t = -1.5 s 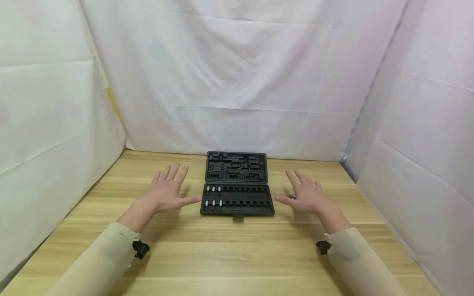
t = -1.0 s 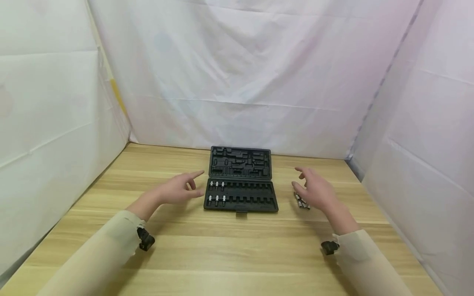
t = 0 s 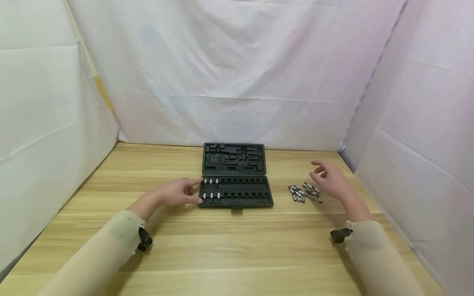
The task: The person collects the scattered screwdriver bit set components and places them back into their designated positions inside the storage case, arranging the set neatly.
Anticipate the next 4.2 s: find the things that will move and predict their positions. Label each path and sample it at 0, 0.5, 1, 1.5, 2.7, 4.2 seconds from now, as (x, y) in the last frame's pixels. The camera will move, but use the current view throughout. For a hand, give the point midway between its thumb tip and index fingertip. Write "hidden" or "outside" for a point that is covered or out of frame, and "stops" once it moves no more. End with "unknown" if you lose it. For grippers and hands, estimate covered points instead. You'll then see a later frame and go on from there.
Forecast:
silver screwdriver bit socket: (315, 190) (315, 190) (315, 190) (316, 190) (320, 184) (286, 160)
right hand: (312, 170) (323, 186) (320, 190) (320, 191) (325, 187) (286, 157)

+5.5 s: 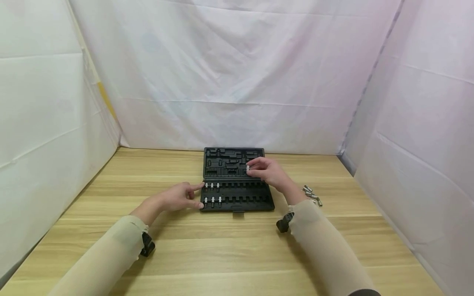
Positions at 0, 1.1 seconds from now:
silver screwdriver bit socket: (247, 169) (226, 181)
right hand: (247, 169) (225, 181)

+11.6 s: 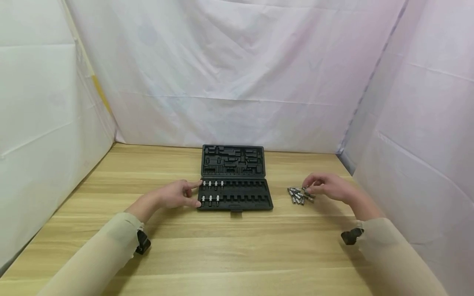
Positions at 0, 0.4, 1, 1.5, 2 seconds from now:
silver screwdriver bit socket: (305, 190) (281, 180) (255, 174) (240, 175) (232, 177)
right hand: (307, 190) (280, 181) (255, 174) (240, 174) (232, 178)

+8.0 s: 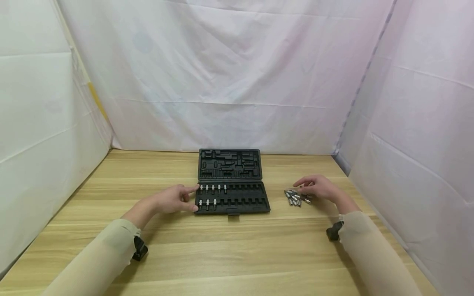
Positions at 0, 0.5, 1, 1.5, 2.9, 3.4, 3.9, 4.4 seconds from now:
silver screwdriver bit socket: (298, 193) (297, 192) (297, 192) (292, 186) (263, 176) (250, 177) (240, 176) (233, 180)
right hand: (298, 189) (297, 192) (297, 192) (296, 188) (264, 173) (250, 175) (239, 177) (233, 181)

